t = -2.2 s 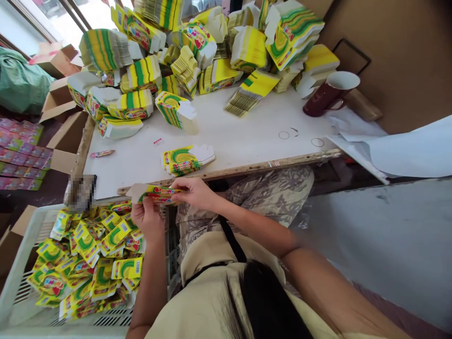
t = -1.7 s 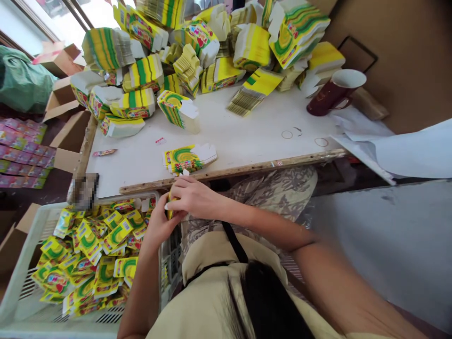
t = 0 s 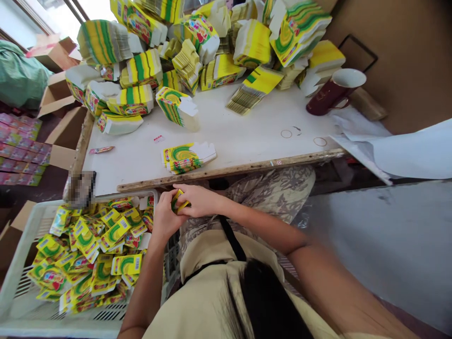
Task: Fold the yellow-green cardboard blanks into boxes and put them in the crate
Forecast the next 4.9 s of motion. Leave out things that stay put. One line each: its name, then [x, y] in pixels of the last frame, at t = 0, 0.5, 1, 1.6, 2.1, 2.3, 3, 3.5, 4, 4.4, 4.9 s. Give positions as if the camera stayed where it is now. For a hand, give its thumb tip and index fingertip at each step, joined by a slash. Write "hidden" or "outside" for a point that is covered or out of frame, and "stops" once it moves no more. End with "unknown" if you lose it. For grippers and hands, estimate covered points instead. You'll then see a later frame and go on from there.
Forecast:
yellow-green cardboard box: [179, 200] [179, 200] [119, 210] [121, 231] [122, 246] stops
yellow-green cardboard box: [188, 153] [188, 153] [188, 153] [180, 157] [145, 191] [139, 198] [155, 198] [163, 212] stops
left hand: [185, 210]/[180, 192] [181, 209]/[176, 194] [134, 211]/[113, 209] [118, 231]/[90, 235] [147, 199]/[153, 179] [111, 197]/[141, 186] [143, 201]/[123, 182] [175, 218]/[156, 201] [177, 216]/[163, 200] [173, 219]/[163, 206] [166, 218]/[154, 205]
right hand: [181, 211]/[178, 211] [182, 210]/[174, 200] [186, 161]/[184, 151] [190, 161]/[191, 154] [167, 193]/[171, 182] [159, 221]/[160, 202] [172, 196]/[172, 197] [159, 209]/[156, 198] [169, 214]/[154, 206] [173, 216]/[164, 209] [170, 214]/[163, 201]

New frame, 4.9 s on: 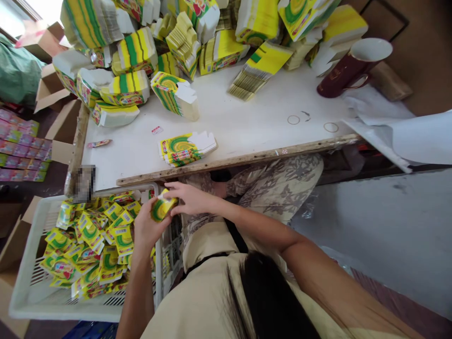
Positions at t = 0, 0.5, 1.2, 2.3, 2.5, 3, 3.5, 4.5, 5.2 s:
yellow-green cardboard box: [163, 206] [95, 242] stops
yellow-green cardboard box: [186, 146] [177, 145] [154, 195] [164, 197] [171, 202] [163, 204] [167, 204] [168, 201] [168, 200]
left hand: [166, 212]/[154, 199] [164, 208]/[153, 195] [140, 203]/[150, 189] [179, 204]/[155, 185] [181, 207]/[166, 190] [178, 208]/[165, 195] [178, 209]/[165, 193] [177, 209]/[167, 191] [177, 207]/[168, 189]
right hand: [170, 208]/[162, 195] [189, 152]/[185, 143] [166, 205]/[164, 194] [169, 192]/[159, 187] [170, 194]/[160, 189] [164, 216]/[153, 202] [169, 216]/[161, 207] [171, 210]/[164, 204] [169, 209]/[164, 200]

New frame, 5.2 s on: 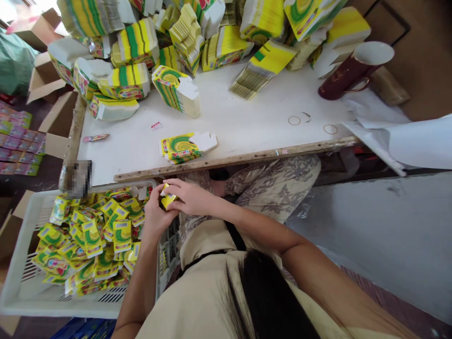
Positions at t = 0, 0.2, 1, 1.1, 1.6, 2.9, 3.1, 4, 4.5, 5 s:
yellow-green cardboard box: [167, 197] [167, 197] [167, 196] [168, 197] [170, 198] [178, 194] [177, 196] [180, 195] [173, 189] [173, 189]
left hand: [176, 204]/[167, 186] [176, 204]/[167, 186] [177, 204]/[168, 186] [178, 204]/[168, 186] [178, 206]/[169, 186] [187, 202]/[175, 184] [185, 204]/[176, 184] [188, 203]/[176, 183] [167, 195]/[154, 187] [168, 194]/[153, 187]
right hand: [168, 206]/[163, 196] [167, 203]/[163, 196] [167, 203]/[165, 199] [168, 203]/[165, 199] [171, 204]/[168, 203] [182, 196]/[172, 180] [182, 201]/[172, 196] [187, 201]/[180, 202] [188, 191]/[182, 192] [183, 193]/[180, 179]

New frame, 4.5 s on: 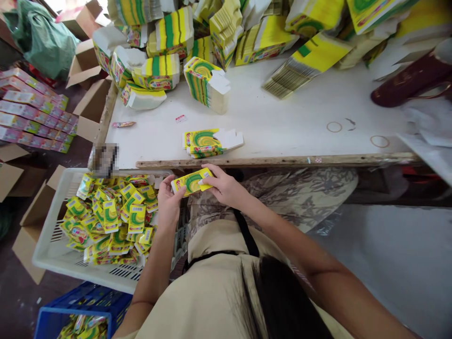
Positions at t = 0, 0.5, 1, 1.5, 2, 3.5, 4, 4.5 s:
yellow-green cardboard box: [210, 140] [210, 140] [210, 140] [194, 142] [167, 181] [183, 176] [190, 185] [191, 185]
left hand: [186, 186]/[173, 177] [187, 186]/[173, 177] [117, 196]/[87, 195] [187, 183]/[177, 168] [146, 173]/[168, 171] [185, 173]/[160, 157] [198, 190]/[193, 176] [200, 189]/[197, 180]
right hand: [207, 185]/[201, 185] [202, 186]/[201, 172] [215, 143]/[215, 131] [208, 152]/[209, 145] [183, 200]/[188, 183] [198, 177]/[199, 178] [196, 184]/[197, 184] [197, 183]/[197, 185]

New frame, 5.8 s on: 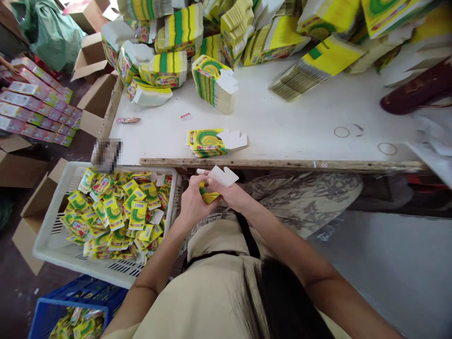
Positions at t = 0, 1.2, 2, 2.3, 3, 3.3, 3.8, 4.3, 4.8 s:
yellow-green cardboard box: [214, 139] [214, 139] [207, 137] [179, 174] [197, 171] [205, 186] [205, 178] [208, 184] [206, 185]
left hand: [216, 196]/[205, 178] [207, 194]/[199, 176] [173, 195]/[162, 182] [181, 175]/[187, 162] [178, 172]/[182, 166] [213, 204]/[203, 172] [216, 191]/[201, 169] [216, 195]/[203, 169] [212, 195]/[205, 172]
right hand: [207, 180]/[198, 172] [209, 193]/[201, 187] [216, 147]/[215, 134] [195, 184]/[197, 165] [208, 175]/[204, 174] [210, 187]/[202, 188] [212, 173]/[203, 160] [204, 177]/[204, 163] [204, 176]/[202, 166]

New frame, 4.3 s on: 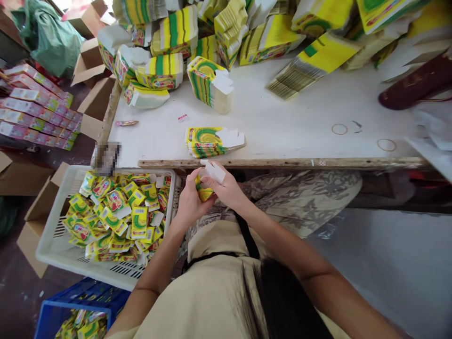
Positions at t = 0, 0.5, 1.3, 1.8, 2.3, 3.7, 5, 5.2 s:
yellow-green cardboard box: [213, 137] [213, 137] [213, 137] [213, 137] [213, 137] [213, 137] [184, 162] [170, 180]
left hand: [214, 195]/[201, 170] [210, 195]/[202, 172] [212, 196]/[200, 173] [210, 196]/[199, 173] [208, 197]/[200, 176] [208, 194]/[198, 175] [183, 171]/[185, 159] [151, 171]/[173, 164]
right hand: [201, 177]/[202, 164] [201, 177]/[200, 167] [203, 178]/[200, 166] [202, 184]/[198, 165] [201, 195]/[191, 177] [211, 189]/[205, 185] [196, 170]/[200, 156] [183, 195]/[187, 178]

